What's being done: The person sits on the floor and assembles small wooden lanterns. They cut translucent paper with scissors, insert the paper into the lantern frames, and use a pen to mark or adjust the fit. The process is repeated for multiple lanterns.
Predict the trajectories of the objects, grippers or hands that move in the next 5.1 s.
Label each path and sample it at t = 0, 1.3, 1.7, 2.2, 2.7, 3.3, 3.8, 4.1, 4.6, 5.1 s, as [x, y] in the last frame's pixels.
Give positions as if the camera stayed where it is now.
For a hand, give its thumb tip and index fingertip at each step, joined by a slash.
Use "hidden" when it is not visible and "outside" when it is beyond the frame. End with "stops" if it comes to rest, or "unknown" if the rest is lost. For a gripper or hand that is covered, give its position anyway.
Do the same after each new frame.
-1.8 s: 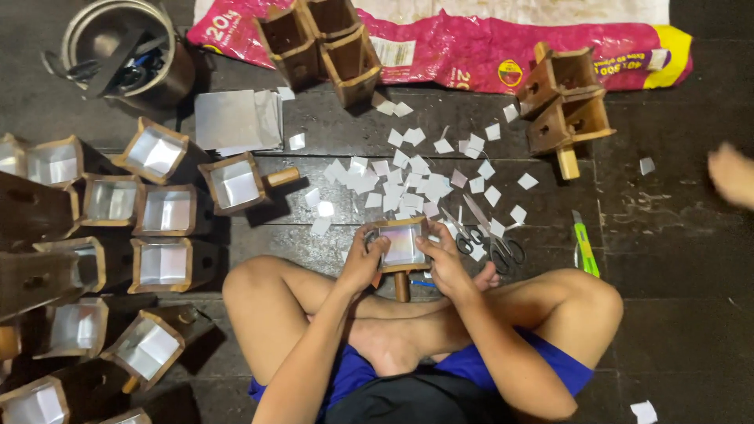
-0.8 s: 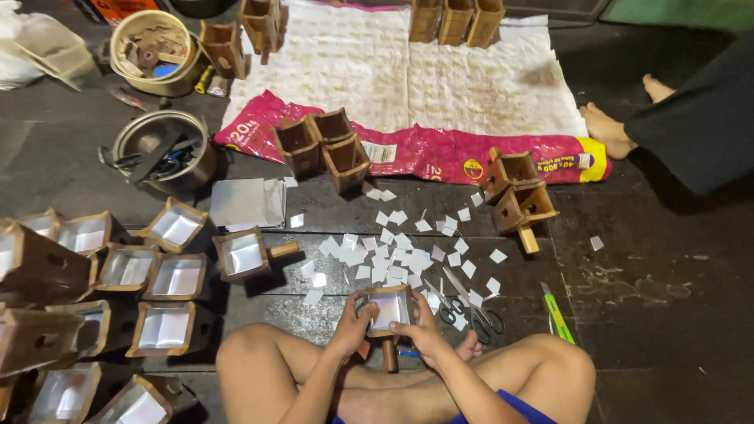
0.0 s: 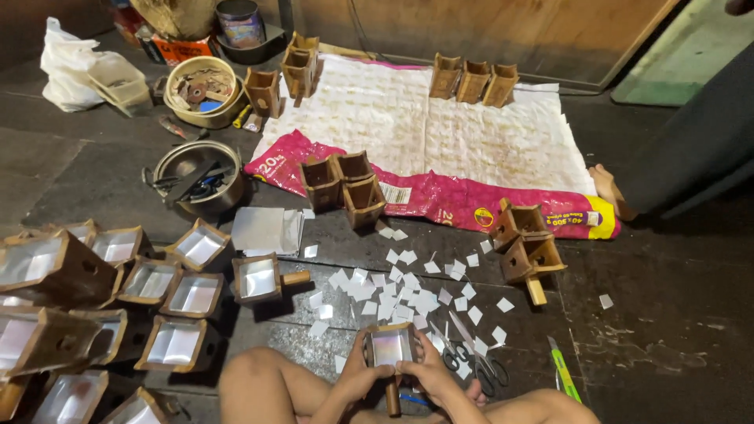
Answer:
wooden lantern frame with peg handle: [390, 350] [389, 364] [391, 364] [393, 368] [392, 363] [390, 344] [393, 334] [393, 327] [395, 322] [395, 318]
folded silvery liner sheet: [391, 346] [389, 361] [391, 362] [393, 365] [391, 361] [388, 341] [393, 330] [393, 323] [392, 307] [388, 302]
left hand: [387, 372]/[374, 327] [377, 361]/[366, 343] [377, 363]/[368, 343] [380, 362]/[371, 344] [377, 359]/[370, 341] [392, 371]/[385, 348] [387, 359]/[382, 349] [387, 346]/[380, 337] [387, 334]/[381, 322] [395, 330]/[385, 306]
right hand: [402, 368]/[414, 331] [407, 351]/[410, 342] [406, 354]/[412, 342] [397, 336]/[411, 327] [392, 336]/[400, 330] [395, 366]/[404, 360] [406, 357]/[412, 350] [410, 344]/[413, 338] [410, 331]/[408, 314] [431, 407]/[429, 391]

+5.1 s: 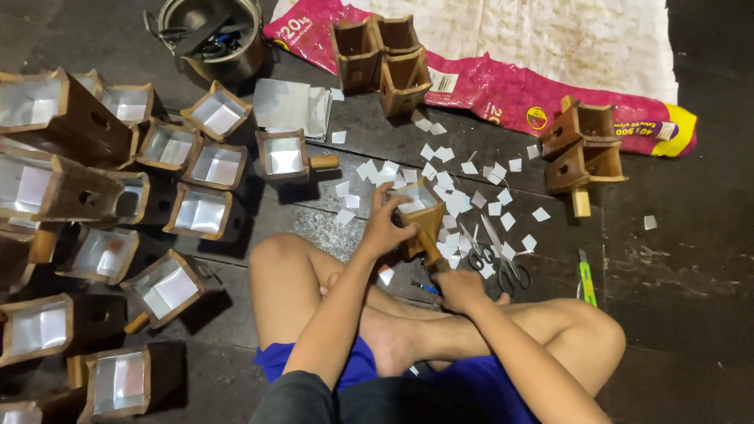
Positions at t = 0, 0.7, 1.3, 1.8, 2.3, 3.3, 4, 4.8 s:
wooden lantern frame with peg handle: [421, 214] [422, 215] [420, 234] [420, 235] [421, 233] [422, 234] [424, 235] [454, 218]
folded silvery liner sheet: [415, 197] [399, 194] [415, 214] [416, 214] [417, 213] [420, 214] [423, 216] [470, 254]
blue pencil: [429, 289] [527, 243] [451, 209] [448, 236] [461, 209] [440, 207] [447, 207] [545, 215]
left hand: [420, 225]/[410, 201] [415, 216]/[396, 189] [417, 242]/[407, 204] [416, 242]/[408, 202] [416, 241]/[409, 202] [420, 243]/[415, 202] [425, 244]/[405, 190] [436, 264]/[460, 224]
right hand: [441, 300]/[440, 286] [512, 245]/[518, 240] [453, 207]/[458, 205] [468, 249]/[458, 238] [465, 211]/[465, 211] [442, 213]/[444, 212] [447, 216]/[451, 213] [522, 220]/[533, 218]

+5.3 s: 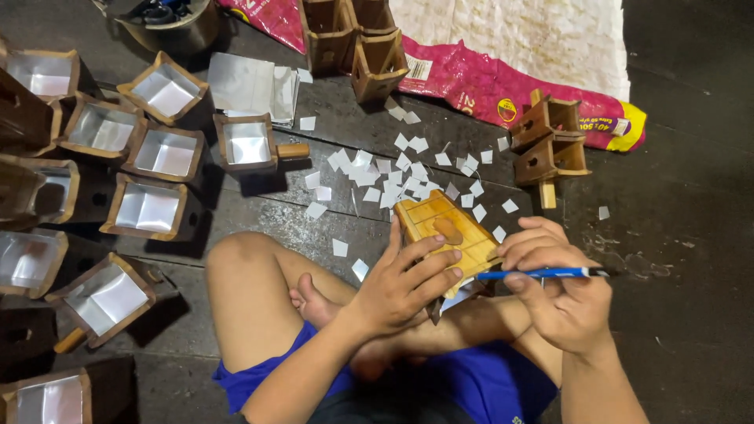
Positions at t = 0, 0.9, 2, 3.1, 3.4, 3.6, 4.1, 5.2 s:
wooden lantern frame with peg handle: [445, 245] [436, 240] [400, 238] [393, 251] [396, 249] [393, 249] [392, 246] [399, 248]
folded silvery liner sheet: [459, 294] [445, 299] [400, 233] [393, 247] stops
blue pencil: [544, 273] [522, 278] hidden hidden hidden hidden hidden hidden
left hand: [442, 293]/[458, 269] [442, 285]/[455, 260] [394, 274]/[381, 207] [368, 235]/[359, 225] [364, 233]/[361, 225] [367, 234]/[363, 225] [368, 229]/[363, 224] [385, 228]/[362, 225]
right hand: [505, 279]/[520, 272] [476, 280]/[492, 277] [444, 236]/[453, 228] [416, 251]/[424, 244] [421, 251]/[430, 248] [419, 250]/[427, 249] [415, 245]/[423, 250] [400, 230]/[399, 229]

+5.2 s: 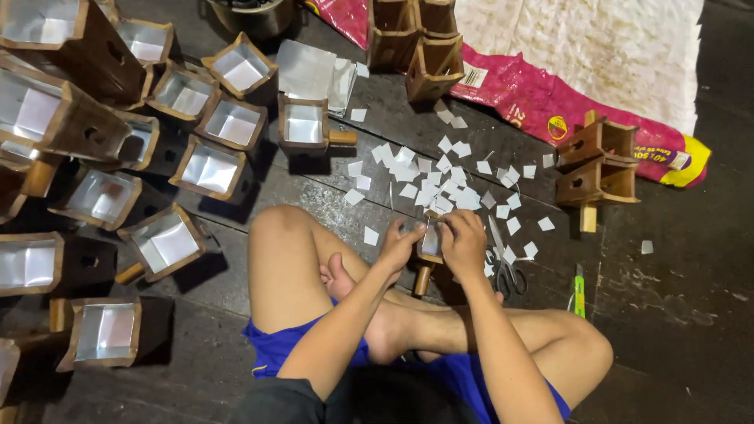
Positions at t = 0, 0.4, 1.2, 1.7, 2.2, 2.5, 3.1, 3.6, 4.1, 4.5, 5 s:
wooden lantern frame with peg handle: [436, 243] [436, 240] [451, 241] [454, 241] [456, 242] [456, 243] [454, 244] [456, 248] [454, 245] [452, 250] [444, 244]
folded silvery liner sheet: [432, 239] [435, 235] [450, 235] [454, 232] [455, 232] [456, 234] [455, 233] [456, 237] [454, 244] [453, 247] [443, 243]
left hand: [426, 221]/[402, 216] [425, 221]/[410, 216] [429, 248]/[421, 220] [430, 231]/[424, 223] [438, 236]/[425, 224] [437, 238]/[424, 223] [435, 240]/[426, 228] [437, 241]/[431, 231] [448, 267]/[456, 229] [448, 272]/[448, 227] [444, 251]/[441, 229]
right hand: [441, 224]/[440, 223] [432, 250]/[435, 247] [450, 250]/[451, 255] [434, 247]/[439, 248] [443, 244]/[440, 254] [443, 246]/[441, 256] [443, 244]/[444, 253] [437, 251]/[441, 257] [470, 266]/[475, 255] [459, 253]/[465, 248] [459, 246]/[459, 243]

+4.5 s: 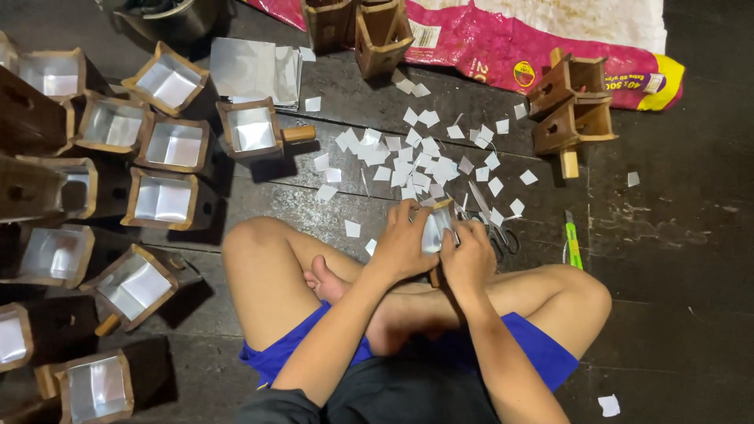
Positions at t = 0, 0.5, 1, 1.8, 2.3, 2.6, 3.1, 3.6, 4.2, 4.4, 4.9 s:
folded silvery liner sheet: [436, 230] [425, 227] [429, 227] [427, 227] [436, 226] [442, 225] [439, 222] [452, 216] [460, 207] [463, 213] [366, 196]
left hand: [435, 257]/[427, 209] [427, 236]/[420, 213] [411, 220]/[406, 222] [409, 219]/[408, 222] [417, 219]/[414, 222] [423, 216]/[420, 215] [428, 240]/[421, 209] [444, 224]/[428, 207] [459, 217]/[427, 171] [482, 240]/[439, 180] [370, 193]/[347, 169]
right hand: [444, 234]/[449, 227] [443, 227]/[441, 223] [442, 232]/[464, 235] [444, 225]/[447, 225] [456, 223]/[469, 218] [457, 219]/[457, 208] [455, 215]/[455, 210] [472, 208]/[472, 208] [477, 227]/[480, 204] [477, 237]/[479, 214] [504, 248]/[512, 242]

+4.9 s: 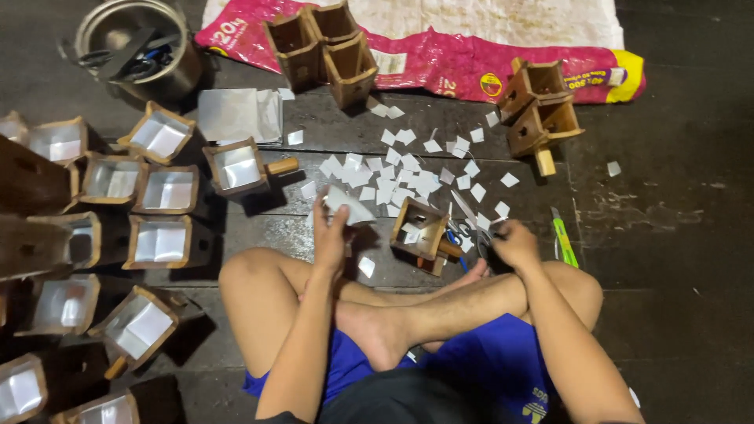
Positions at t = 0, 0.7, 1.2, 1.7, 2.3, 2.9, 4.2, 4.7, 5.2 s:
folded silvery liner sheet: [345, 207] [324, 201] [315, 210] [311, 217] [332, 185] [382, 180] [397, 192] stops
large black-handled scissors: [481, 232] [466, 223] [471, 219] [476, 220] [495, 209] [437, 241] [439, 249] [441, 243] [446, 245]
left hand: [347, 204]/[325, 186] [307, 202]/[310, 195] [299, 216]/[316, 207] [301, 225]/[315, 212] [316, 184]/[288, 165] [384, 192]/[366, 156] [405, 216]/[388, 171] stops
right hand: [494, 240]/[501, 232] [481, 249]/[489, 238] [474, 243]/[490, 239] [475, 243]/[491, 238] [490, 234]/[506, 231] [428, 297]/[429, 253] [432, 284]/[433, 269] stops

